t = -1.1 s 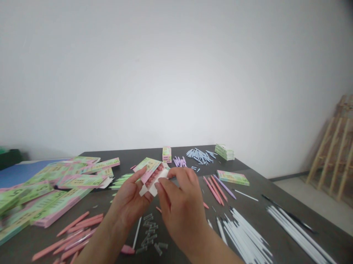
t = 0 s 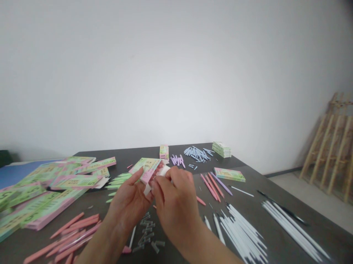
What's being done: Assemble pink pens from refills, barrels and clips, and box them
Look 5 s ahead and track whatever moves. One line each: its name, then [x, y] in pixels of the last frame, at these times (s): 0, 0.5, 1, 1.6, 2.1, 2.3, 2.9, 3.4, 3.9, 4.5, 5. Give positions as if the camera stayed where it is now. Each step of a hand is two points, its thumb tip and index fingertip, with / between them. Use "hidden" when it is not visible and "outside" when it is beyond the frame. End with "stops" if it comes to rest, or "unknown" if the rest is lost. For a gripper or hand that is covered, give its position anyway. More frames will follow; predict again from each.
right hand: [157, 180]/[156, 188] [159, 179]/[158, 188] [165, 177]/[162, 183] [162, 177]/[161, 184] [166, 174]/[162, 178] [167, 174]/[163, 177] [165, 174]/[164, 180] [166, 173]/[164, 180] [170, 176]/[162, 170] [157, 186]/[152, 179] [154, 187]/[167, 153]

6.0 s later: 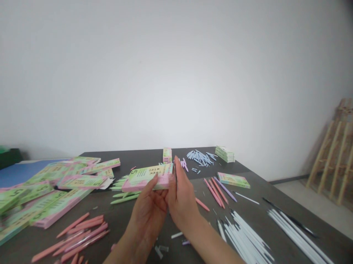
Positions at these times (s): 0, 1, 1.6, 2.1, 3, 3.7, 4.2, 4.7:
green and pink pen box: [148, 177] [148, 176] [149, 180] [166, 190] [171, 193] [150, 182] [158, 151] hidden
left hand: [163, 178]/[164, 168] [164, 177]/[164, 165] [169, 181]/[172, 172] [176, 195]/[184, 198] [176, 197]/[183, 189] [155, 176]/[159, 179] [130, 173]/[133, 166] [82, 169]/[84, 165]
right hand: [171, 177]/[176, 158] [178, 171]/[178, 157] [174, 172]/[175, 159] [184, 167]/[181, 157] [181, 170]/[180, 159] [151, 207]/[153, 180] [159, 161]/[160, 150] unknown

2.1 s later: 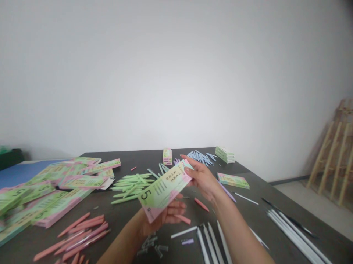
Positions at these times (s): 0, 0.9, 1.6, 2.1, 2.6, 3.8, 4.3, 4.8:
green and pink pen box: [165, 190] [171, 194] [151, 182] [160, 152] hidden [166, 151] stops
left hand: [176, 196]/[184, 198] [175, 198]/[183, 189] [156, 177]/[159, 179] [131, 173]/[134, 166] [84, 169]/[85, 165] [107, 215]/[105, 219] [123, 248]/[131, 249] [70, 250]/outside
right hand: [184, 168]/[181, 157] [181, 171]/[180, 159] [151, 207]/[153, 180] [159, 162]/[160, 151] unknown

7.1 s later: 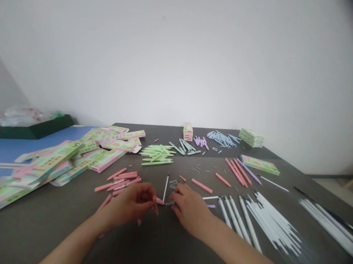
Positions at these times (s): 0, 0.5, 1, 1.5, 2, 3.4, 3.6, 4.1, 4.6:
small pink pen plunger: [154, 199] [161, 200] [168, 198] [167, 197] [168, 205] [169, 209] [170, 209] [174, 211] [180, 196]
small clear plastic pen part: [170, 204] [170, 200] [174, 201] [172, 200] [173, 204] [172, 211] [173, 211] [179, 210] [184, 194]
left hand: [156, 203]/[154, 205] [167, 202]/[165, 200] [168, 196]/[161, 198] [167, 194]/[163, 207] [171, 213]/[173, 220] [151, 216]/[165, 222] [151, 216]/[164, 223] [176, 217]/[177, 247] [168, 218]/[153, 229]
right hand: [175, 206]/[170, 204] [176, 202]/[171, 204] [174, 203]/[174, 205] [177, 205]/[174, 205] [173, 204]/[173, 204] [175, 207]/[174, 219] [175, 206]/[175, 221] [169, 215]/[168, 230] [177, 199]/[175, 213]

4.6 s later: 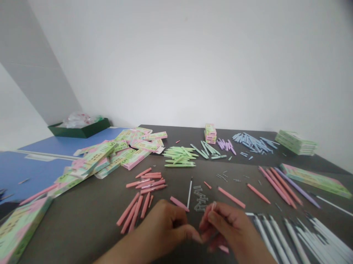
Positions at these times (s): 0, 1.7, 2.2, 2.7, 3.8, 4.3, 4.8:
small pink pen plunger: [212, 209] [213, 197] [214, 197] [211, 200] stops
small clear plastic pen part: [214, 205] [211, 195] [211, 195] [208, 199] stops
left hand: [196, 228]/[180, 237] [152, 175]/[153, 180] [144, 180]/[146, 182] unknown
right hand: [208, 210]/[205, 225] [213, 199]/[212, 203] [214, 200]/[211, 203] [215, 203]/[210, 206] [220, 203]/[214, 200] stops

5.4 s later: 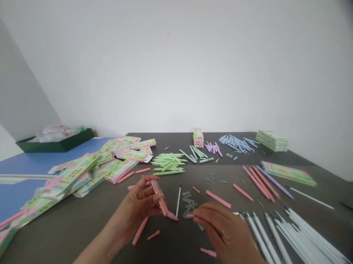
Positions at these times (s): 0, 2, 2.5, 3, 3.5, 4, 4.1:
small pink pen plunger: [191, 216] [195, 193] hidden hidden hidden hidden hidden
pink pen barrel: [159, 197] hidden [173, 210] [178, 213] [180, 216] [180, 224] [180, 226]
white pen refill: [236, 213] [236, 213] [236, 213] [236, 213] [231, 207] [220, 207] [223, 206]
right hand: [200, 218]/[192, 218] [204, 210]/[192, 194] [245, 205]/[240, 205] [239, 212]/[232, 211] [233, 206]/[228, 206] [218, 205]/[212, 208] [217, 207]/[211, 210]

